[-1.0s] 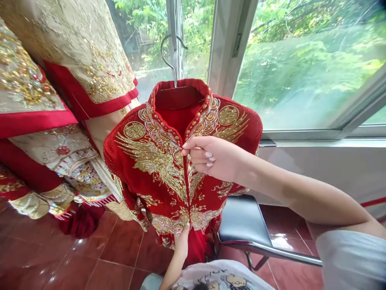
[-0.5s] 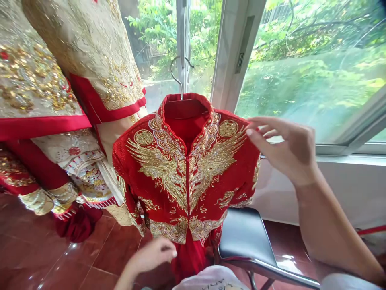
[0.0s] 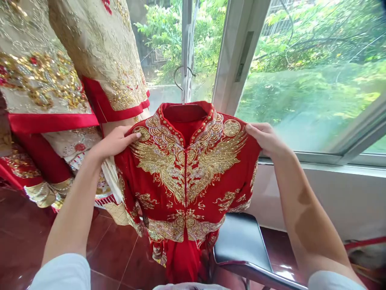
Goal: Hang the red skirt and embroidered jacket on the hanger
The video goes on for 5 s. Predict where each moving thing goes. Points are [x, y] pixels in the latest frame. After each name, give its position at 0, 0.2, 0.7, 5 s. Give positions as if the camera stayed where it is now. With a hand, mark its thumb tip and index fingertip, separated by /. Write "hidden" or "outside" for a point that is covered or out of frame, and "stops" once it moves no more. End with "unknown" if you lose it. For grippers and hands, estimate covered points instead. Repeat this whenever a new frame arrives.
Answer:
red jacket with gold embroidery: [186, 176] [185, 174] [186, 172] [259, 257]
red pleated skirt: [184, 259] [184, 259] [184, 259] [187, 189]
left hand: [145, 135]/[146, 135] [140, 136]/[143, 140] [132, 138]/[124, 134] [166, 244]/[164, 246]

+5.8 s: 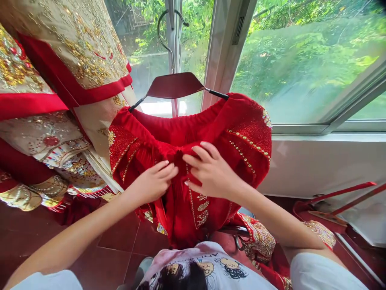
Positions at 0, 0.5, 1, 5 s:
red pleated skirt: [187, 173] [186, 168] [187, 169] [177, 183]
left hand: [165, 187]/[170, 185] [174, 156]/[176, 146] [172, 160]/[164, 167] unknown
right hand: [187, 183]/[192, 177] [183, 164]/[178, 165] [177, 166]/[180, 174] [244, 93]/[240, 104]

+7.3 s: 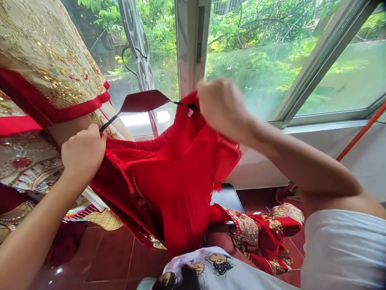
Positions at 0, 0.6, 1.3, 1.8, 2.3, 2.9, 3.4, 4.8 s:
red pleated skirt: [175, 181] [163, 186] [155, 185] [159, 179] [168, 173] [169, 168] [175, 164] [171, 167]
dark red hanger with metal hook: [145, 101] [142, 104] [138, 105] [139, 104] [131, 101] [134, 102] [136, 103] [139, 104]
left hand: [105, 134]/[96, 136] [95, 139]/[87, 132] [38, 104]/[56, 108] [144, 127]/[138, 138] [168, 101]/[168, 109] [174, 97]/[171, 103] [173, 98]/[164, 106] [179, 95]/[175, 98]
right hand: [212, 100]/[203, 104] [159, 111]/[164, 102] [150, 114]/[157, 107] [153, 114]/[159, 110] [193, 96]/[202, 104] [204, 132]/[202, 106] [236, 109]/[224, 101] [203, 87]/[197, 95]

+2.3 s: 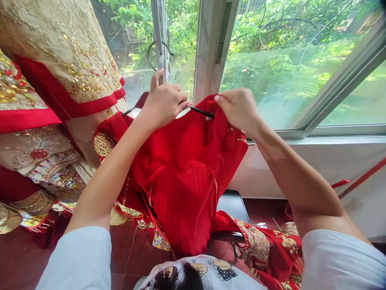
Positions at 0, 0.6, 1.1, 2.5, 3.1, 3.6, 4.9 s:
red pleated skirt: [181, 177] [182, 172] [188, 168] [182, 169] [183, 170] [183, 173] [179, 175]
dark red hanger with metal hook: [151, 98] [153, 99] [154, 100] [157, 102] [159, 101] [157, 102] [168, 97]
left hand: [190, 101]/[187, 110] [198, 96]/[191, 103] [195, 98]/[183, 105] [201, 95]/[195, 97] [200, 94]/[194, 99] [205, 98]/[196, 104] [118, 186]/[122, 201]
right hand: [217, 97]/[228, 107] [224, 137]/[225, 109] [263, 115]/[250, 105] [226, 88]/[218, 96] [220, 127]/[215, 114] [225, 129]/[234, 127] [217, 174]/[221, 180]

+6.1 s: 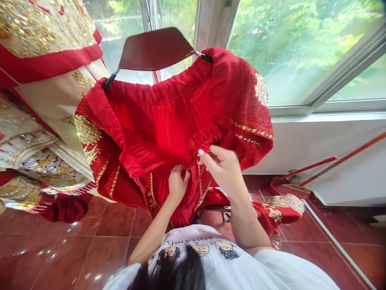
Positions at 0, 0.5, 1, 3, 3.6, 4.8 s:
red pleated skirt: [175, 141] [175, 146] [174, 145] [174, 143] [173, 146] [166, 147]
left hand: [186, 171]/[187, 171] [182, 185]/[182, 190] [180, 186]/[177, 182] unknown
right hand: [201, 154]/[209, 168] [183, 195]/[197, 207] [181, 185]/[181, 188] [178, 158]/[171, 168] [186, 164]/[190, 178] [172, 182]/[168, 190]

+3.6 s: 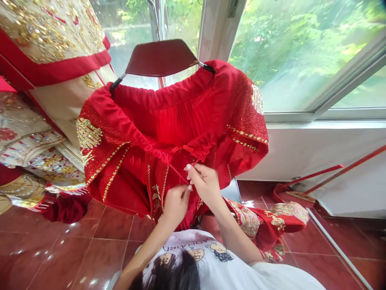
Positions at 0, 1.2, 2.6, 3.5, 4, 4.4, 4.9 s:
red pleated skirt: [175, 149] [169, 150] [170, 153] [169, 162] [164, 161] [169, 155] [169, 165]
left hand: [188, 186]/[190, 198] [173, 171]/[165, 168] [42, 242]/[98, 235] [97, 154]/[95, 180] [87, 157]/[114, 173] [172, 146]/[165, 149] [170, 130]/[173, 141]
right hand: [187, 167]/[191, 181] [173, 184]/[169, 192] [161, 191]/[166, 203] [208, 161]/[204, 166] [209, 130]/[213, 149] [184, 142]/[193, 134] [182, 137]/[201, 152]

